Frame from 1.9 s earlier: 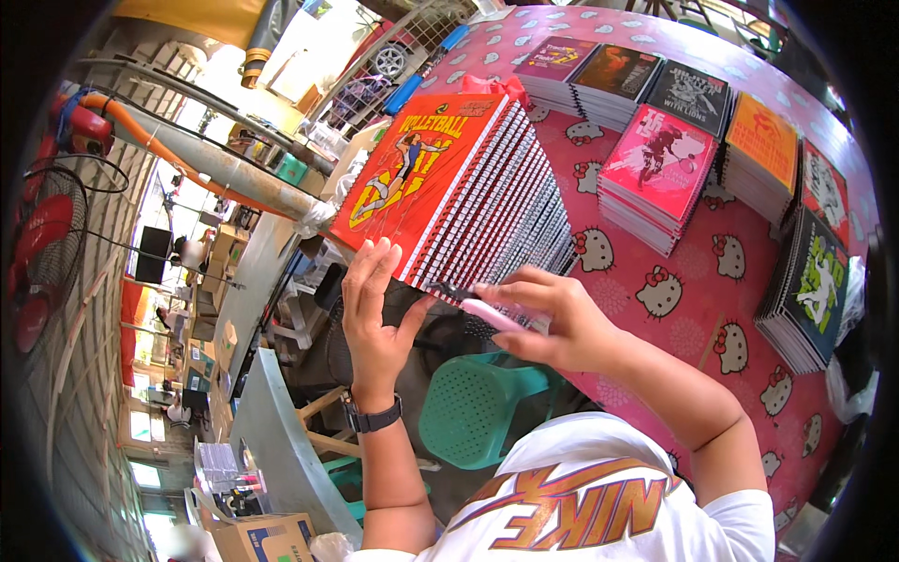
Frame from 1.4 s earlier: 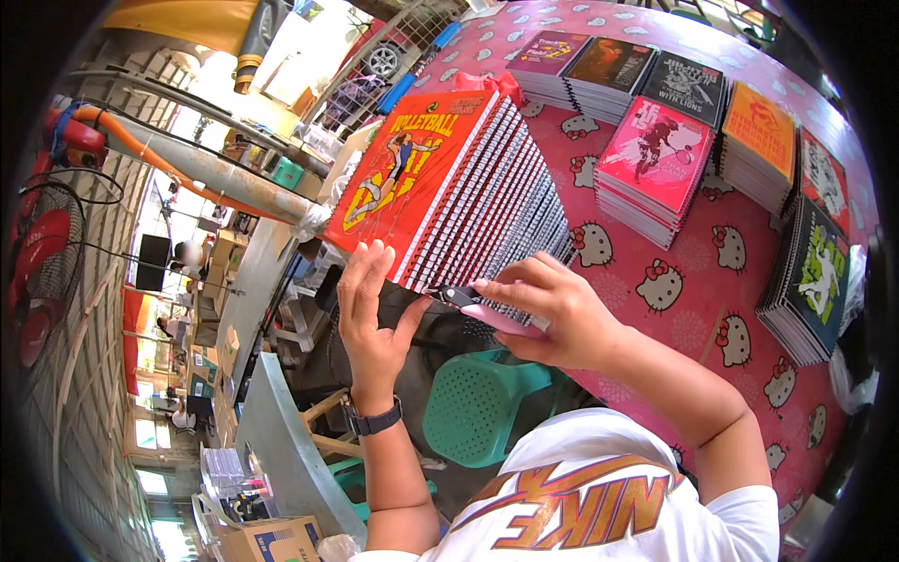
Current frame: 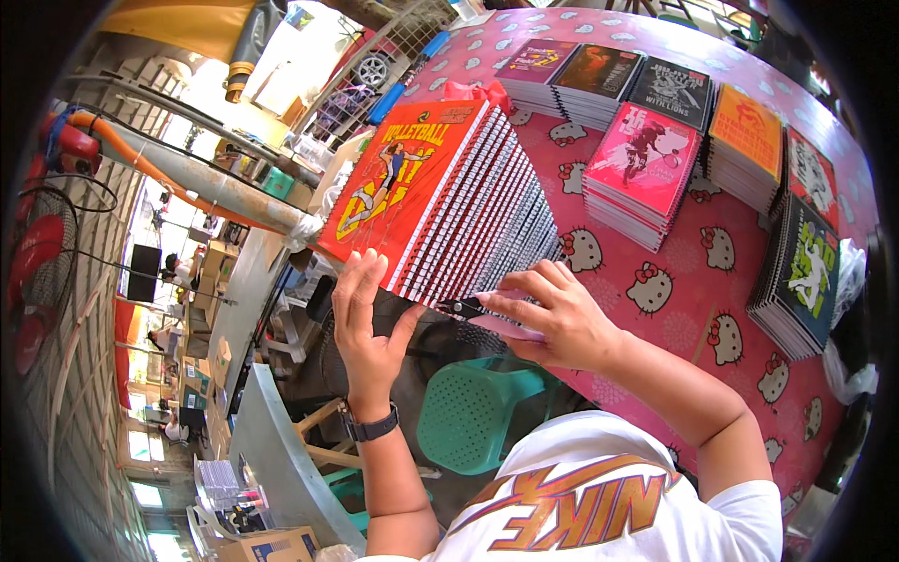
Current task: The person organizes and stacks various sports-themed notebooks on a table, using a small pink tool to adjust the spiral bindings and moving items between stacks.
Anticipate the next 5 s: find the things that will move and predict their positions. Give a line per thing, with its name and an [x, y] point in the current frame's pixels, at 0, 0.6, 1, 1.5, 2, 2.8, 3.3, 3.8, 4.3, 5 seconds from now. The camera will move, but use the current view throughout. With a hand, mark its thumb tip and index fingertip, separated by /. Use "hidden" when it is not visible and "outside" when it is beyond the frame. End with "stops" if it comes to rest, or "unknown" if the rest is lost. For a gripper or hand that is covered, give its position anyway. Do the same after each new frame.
pink-handled cutting pliers: [487, 312] [489, 321] [494, 319] [499, 320] [504, 322] [506, 327] [624, 346] stops
stack of orange volleyball notebooks: [428, 192] [428, 192] [428, 192] [428, 192] [428, 192] [428, 192] [426, 193] [433, 193] [503, 241] [702, 302]
right hand: [516, 334]/[490, 296] [514, 348]/[495, 315] [516, 340]/[493, 304] [519, 341]/[498, 308] [521, 343]/[505, 309] [523, 343]/[509, 330] [536, 300]/[515, 284] [506, 247]/[496, 261] [620, 296]/[557, 261] [724, 349]/[718, 322]

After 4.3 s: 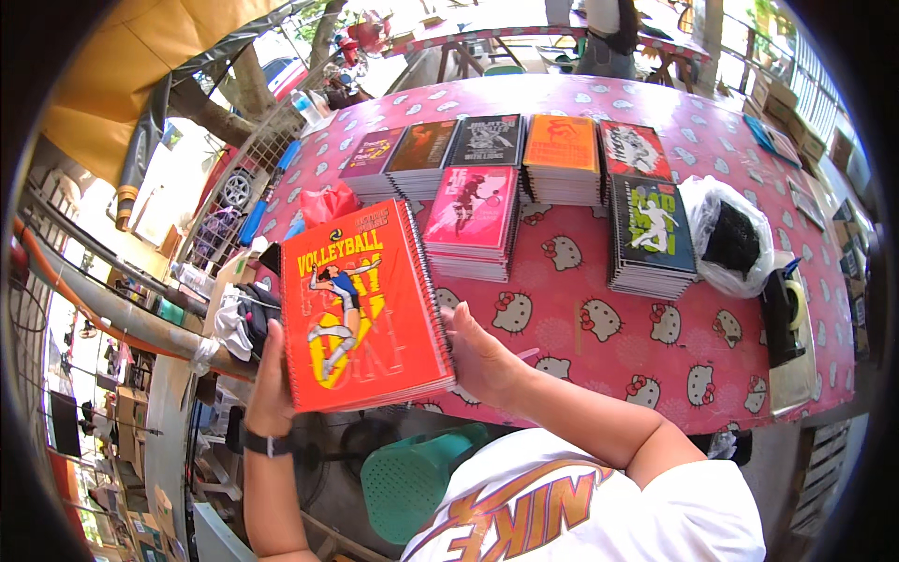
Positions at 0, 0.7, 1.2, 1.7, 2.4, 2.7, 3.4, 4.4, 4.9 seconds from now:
stack of orange volleyball notebooks: [362, 309] [562, 298] [561, 279] [565, 228] stops
stack of dark badminton notebooks: [652, 233] [652, 233] [652, 233] [652, 233] [652, 233] [652, 233] [652, 233] [653, 262] [639, 298]
dark badminton notebook: [653, 222] [653, 222] [653, 222] [653, 222] [653, 222] [653, 222] [653, 222] [668, 251] [656, 294]
left hand: [275, 321]/[317, 311] [527, 312]/[535, 288] [501, 317]/[516, 323] [509, 249]/[531, 256] [366, 420]/[384, 395] [346, 429]/[342, 423] [487, 405]/[488, 388] [617, 350]/[602, 309] [594, 310]/[593, 275]
right hand: [455, 311]/[410, 311] [601, 324]/[589, 309] [609, 312]/[591, 315] [604, 254]/[586, 258] [537, 384]/[501, 351] [534, 370]/[507, 346] [590, 336]/[589, 329] [698, 289]/[680, 284] [707, 344]/[690, 344]

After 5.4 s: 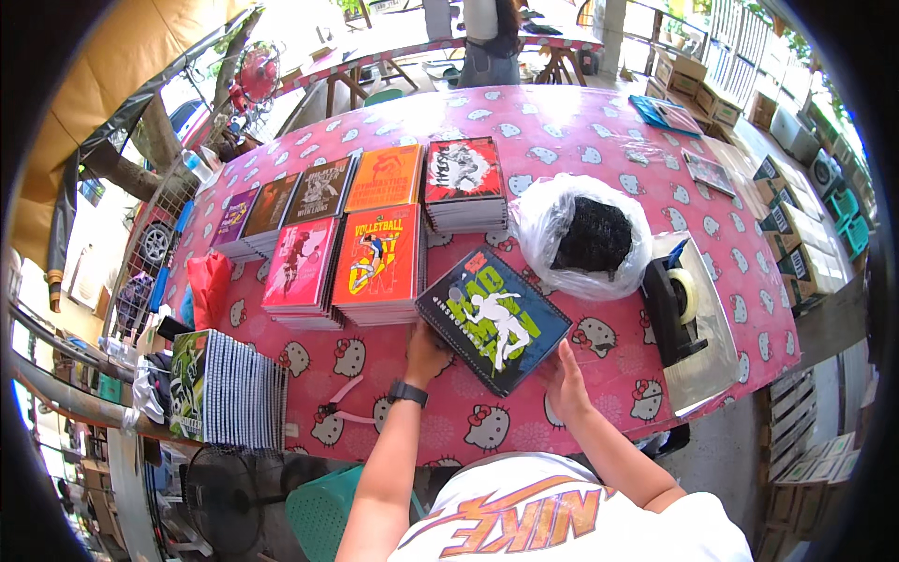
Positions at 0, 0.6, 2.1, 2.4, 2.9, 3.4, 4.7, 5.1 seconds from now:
stack of dark badminton notebooks: [490, 323] [488, 330] [506, 368] [501, 378] [496, 370] [482, 273] [474, 260] [474, 260]
dark badminton notebook: [494, 319] [509, 331] [522, 368] [504, 378] [501, 368] [489, 271] [490, 241] [481, 246]
left hand: [456, 344]/[438, 311] [467, 369]/[472, 368] [454, 361]/[459, 359] [438, 420]/[450, 398] [466, 461]/[445, 395] [440, 313]/[452, 302] [370, 364]/[356, 335] [394, 346]/[362, 315]
right hand: [564, 343]/[547, 336] [548, 283]/[539, 294] [556, 372]/[543, 370] [541, 381]/[537, 374] [546, 371]/[533, 356] [524, 270]/[513, 266] [520, 296]/[526, 280] [445, 323]/[452, 302]

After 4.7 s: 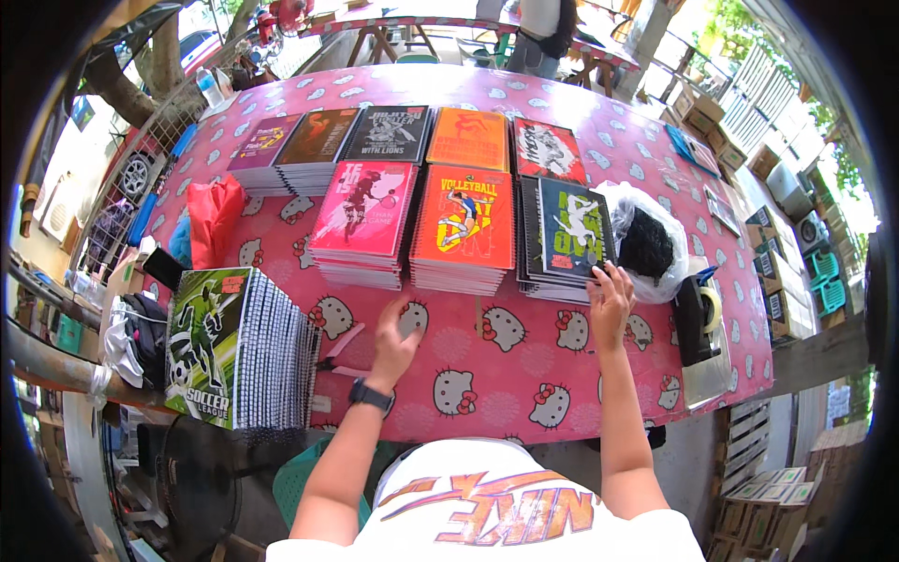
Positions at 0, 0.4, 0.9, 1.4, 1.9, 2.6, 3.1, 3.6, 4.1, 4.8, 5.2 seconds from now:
stack of orange volleyball notebooks: [464, 226] [466, 229] [465, 238] [454, 244] [450, 252] [456, 254] [453, 258] [458, 258] [466, 226] stops
orange volleyball notebook: hidden hidden hidden hidden [478, 323] [504, 268] [457, 248] [459, 247] [466, 213] stops
left hand: [419, 333]/[408, 300] [440, 317]/[408, 278] [437, 327]/[404, 287] [432, 328]/[409, 304] [432, 320]/[397, 297] [435, 322]/[398, 306] [434, 322]/[396, 291] [430, 323]/[425, 312] [446, 285]/[447, 285] [302, 254]/[303, 254] [296, 265]/[305, 261]
right hand: [590, 284]/[597, 271] [499, 299]/[505, 279] [496, 307]/[496, 295] [502, 288]/[488, 288] [506, 305]/[508, 290] [525, 303]/[535, 296] [505, 280]/[526, 267] [494, 326]/[482, 327] [507, 312]/[500, 307] [408, 262]/[412, 269] [396, 253]/[387, 266]

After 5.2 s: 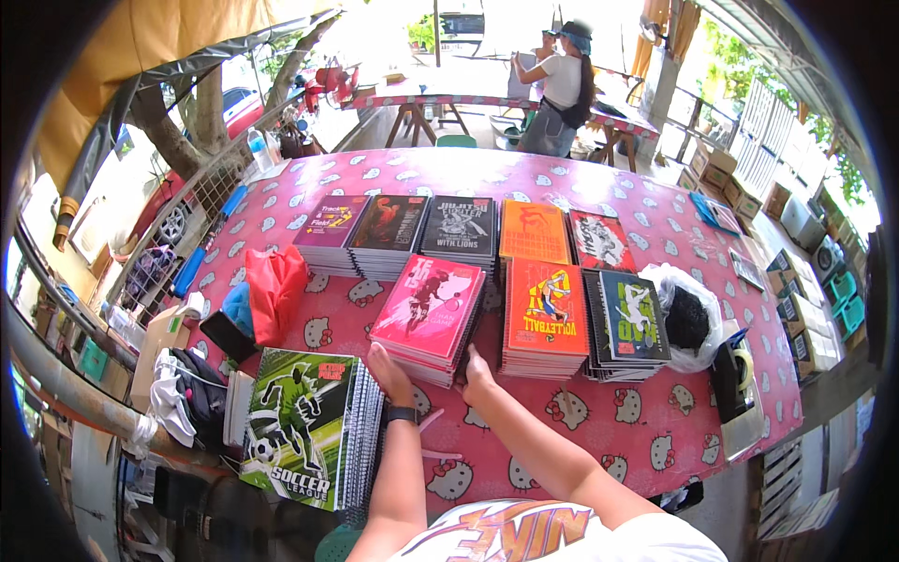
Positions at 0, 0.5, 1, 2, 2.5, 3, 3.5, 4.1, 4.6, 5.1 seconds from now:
pink-handled cutting pliers: [426, 438] [426, 438] [426, 438] [426, 438] [426, 438] [426, 438] [426, 438] [426, 438] [437, 466] [382, 490]
dark badminton notebook: [634, 318] [634, 318] [634, 318] [634, 318] [634, 318] [612, 321] [609, 315] [617, 320] stops
stack of pink tennis notebooks: [428, 316] [423, 323] [422, 346] [437, 325] [438, 312] [450, 316] stops
pink tennis notebook: hidden [471, 342] [452, 270] [438, 316] [439, 301] [451, 301] stops
left hand: [371, 347]/[377, 342] [382, 341]/[378, 340] [391, 355]/[391, 352] [400, 351]/[390, 347] [397, 359]/[385, 353] [539, 391]/[534, 382] [537, 420]/[519, 403] [354, 530]/[332, 521] [354, 504]/[341, 513] [356, 510]/[343, 514]
right hand: [469, 340]/[457, 352] [461, 362]/[473, 354] [490, 311]/[499, 293] [482, 361]/[474, 352] [615, 349]/[610, 333] [645, 331]/[626, 334] [631, 332]/[623, 323] [443, 472]/[436, 427] [446, 484]/[427, 461] [399, 497]/[388, 465]

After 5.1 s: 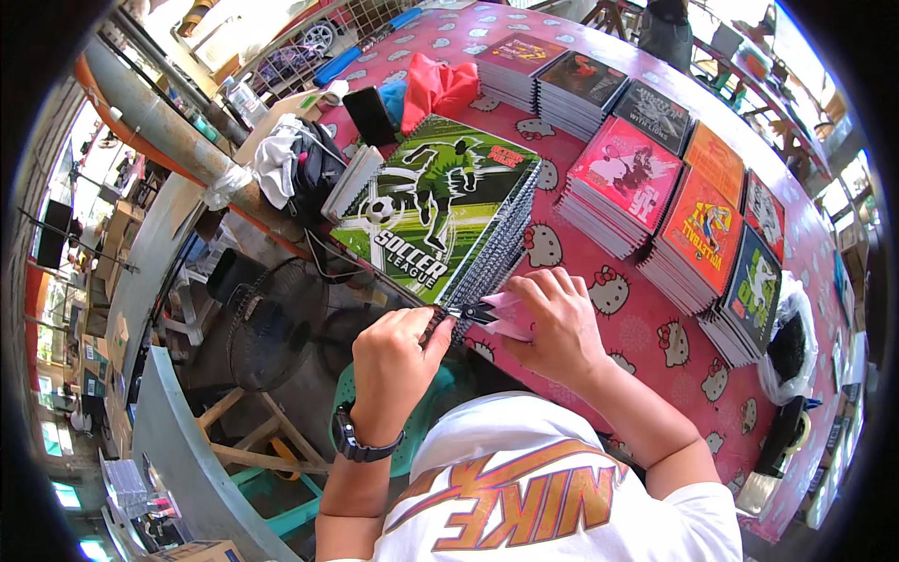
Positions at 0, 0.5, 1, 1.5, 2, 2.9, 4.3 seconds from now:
pink-handled cutting pliers: [487, 313] [490, 334] [483, 355] [481, 381] [471, 359] [470, 360] [490, 343]
left hand: [447, 324]/[430, 322] [475, 350]/[456, 326] [450, 348]/[450, 341] [456, 350]/[454, 341] [434, 332]/[422, 318] [433, 335]/[424, 316] [432, 332]/[420, 323]
right hand: [500, 331]/[512, 286] [493, 352]/[505, 313] [495, 378]/[500, 321] [510, 385]/[455, 403] [488, 357]/[447, 382] [474, 365]/[452, 387] [503, 362]/[499, 329]

